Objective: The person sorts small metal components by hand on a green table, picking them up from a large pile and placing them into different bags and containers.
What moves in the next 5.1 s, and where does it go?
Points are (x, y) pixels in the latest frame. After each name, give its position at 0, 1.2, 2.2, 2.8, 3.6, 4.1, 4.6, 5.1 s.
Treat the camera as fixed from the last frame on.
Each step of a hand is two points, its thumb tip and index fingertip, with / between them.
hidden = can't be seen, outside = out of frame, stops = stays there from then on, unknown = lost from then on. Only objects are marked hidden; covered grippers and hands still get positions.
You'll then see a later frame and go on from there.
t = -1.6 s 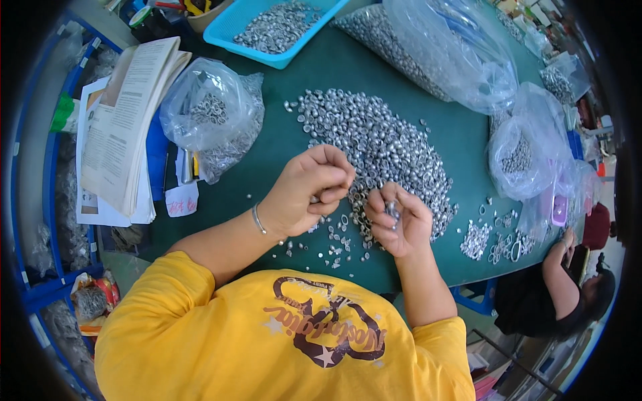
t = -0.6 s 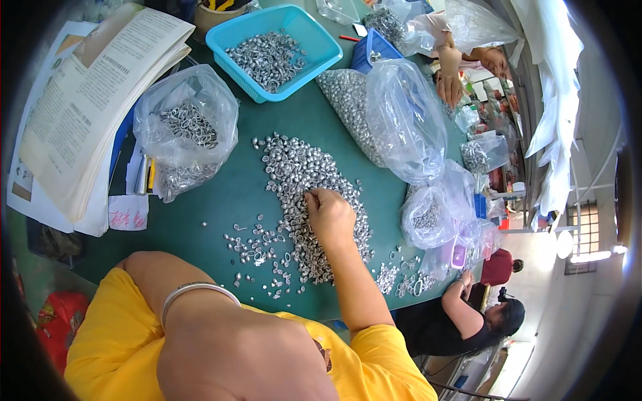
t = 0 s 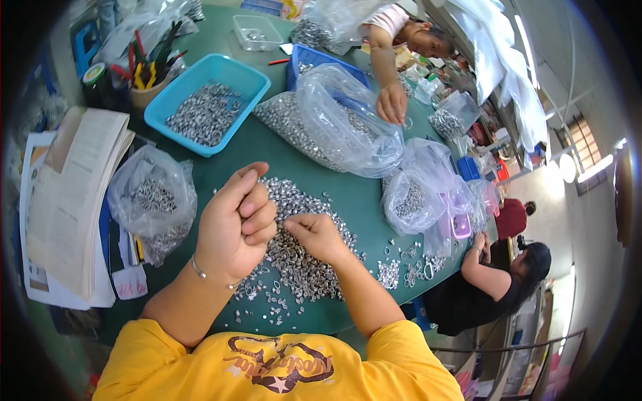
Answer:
large silver metal ring: hidden (341, 210) (327, 232) (330, 239) (320, 234) (317, 226) (316, 230) (290, 170)
left hand: (250, 174)/(265, 166) (307, 212)/(318, 218) (315, 227)/(322, 235) (323, 239)/(327, 232) (312, 230)/(314, 233) (307, 224)/(307, 229) (306, 220)/(305, 232) (272, 199)/(281, 209)
right hand: (288, 225)/(287, 224) (334, 215)/(340, 204) (329, 241)/(337, 231) (331, 238)/(338, 234) (322, 237)/(328, 226) (320, 235)/(320, 227) (323, 232)/(318, 235) (296, 173)/(292, 181)

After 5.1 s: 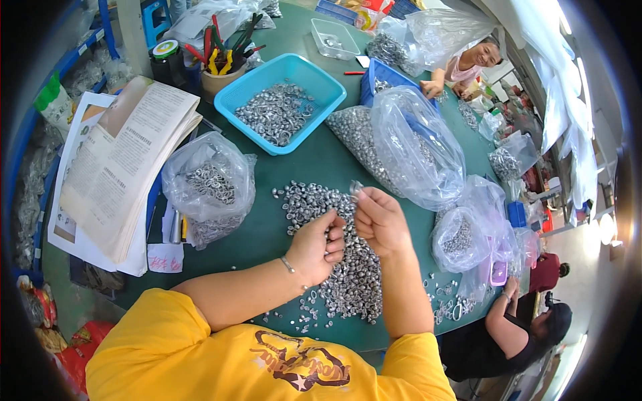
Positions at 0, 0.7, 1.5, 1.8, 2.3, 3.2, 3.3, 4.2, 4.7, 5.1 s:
large silver metal ring: (356, 187) (362, 154) hidden hidden hidden hidden hidden hidden hidden hidden
handful of silver metal caps: hidden hidden (360, 239) (357, 237) (331, 246) (451, 176) (445, 153) hidden hidden hidden
handful of silver metal caps: hidden hidden (324, 222) (325, 223) (329, 242) (451, 176) (445, 153) hidden hidden hidden
left hand: (332, 211)/(338, 224) (336, 215)/(339, 228) (308, 193)/(334, 189) (306, 191)/(335, 187) (333, 213)/(352, 196) (240, 236)/(250, 240) (236, 236)/(247, 240) (290, 253)/(292, 249) (277, 272)/(282, 268) (288, 271)/(291, 269)
right hand: (362, 192)/(356, 199) (371, 160)/(358, 165) (382, 225)/(370, 205) (380, 226)/(372, 202) (350, 231)/(334, 214) (465, 164)/(460, 164) (458, 141)/(453, 139) (314, 278)/(312, 274) (325, 293)/(317, 288) (359, 292)/(350, 283)

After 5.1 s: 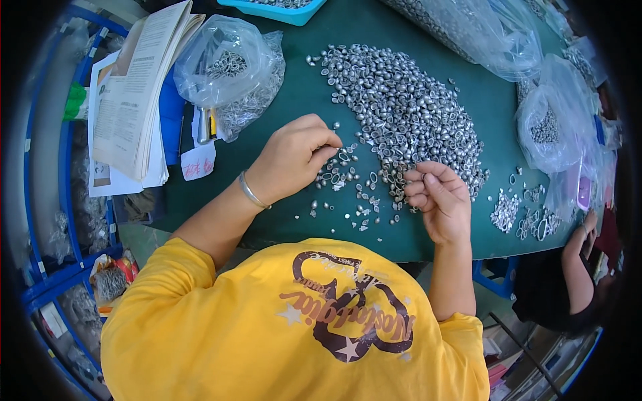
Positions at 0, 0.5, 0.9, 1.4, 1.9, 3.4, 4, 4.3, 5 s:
few small silver metal pieces: hidden hidden hidden hidden hidden (350, 164) (359, 157) (364, 154) hidden
left hand: (333, 149)/(336, 145) (342, 159)/(347, 156) (330, 148)/(340, 146) (327, 175)/(326, 169) (314, 155)/(319, 145) (374, 170)/(375, 168) (393, 170)/(392, 167) (384, 161)/(384, 164) (398, 186)/(398, 183)
right hand: (429, 176)/(418, 163) (383, 178)/(383, 175) (382, 186)/(377, 178) (411, 178)/(404, 166) (388, 185)/(382, 178) (408, 177)/(410, 173) (433, 180)/(428, 178) (416, 203)/(418, 200) (464, 213)/(467, 209)

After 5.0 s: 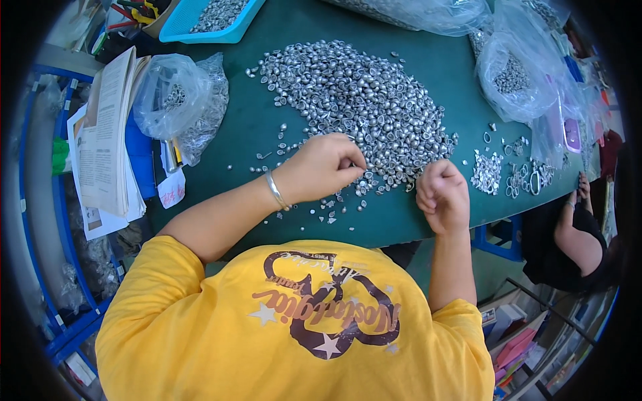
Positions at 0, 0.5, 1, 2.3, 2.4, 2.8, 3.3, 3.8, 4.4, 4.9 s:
few small silver metal pieces: hidden hidden hidden hidden hidden hidden hidden (315, 152) (353, 152) (203, 101)
left hand: (358, 172)/(359, 169) (331, 157)/(333, 153) (332, 153)/(332, 148) (315, 143)/(319, 138) (312, 147)/(318, 142) (305, 150)/(308, 143) (305, 142)/(306, 139) (309, 126)/(327, 133) (320, 126)/(348, 126) (190, 81)/(199, 70)
right hand: (434, 184)/(438, 180) (361, 170)/(366, 170) (351, 166)/(358, 169) (346, 166)/(350, 159) (344, 160)/(350, 155) (502, 54)/(499, 58) (469, 13)/(455, 12) (362, 127)/(356, 125) (405, 124)/(347, 112) (445, 139)/(427, 131)

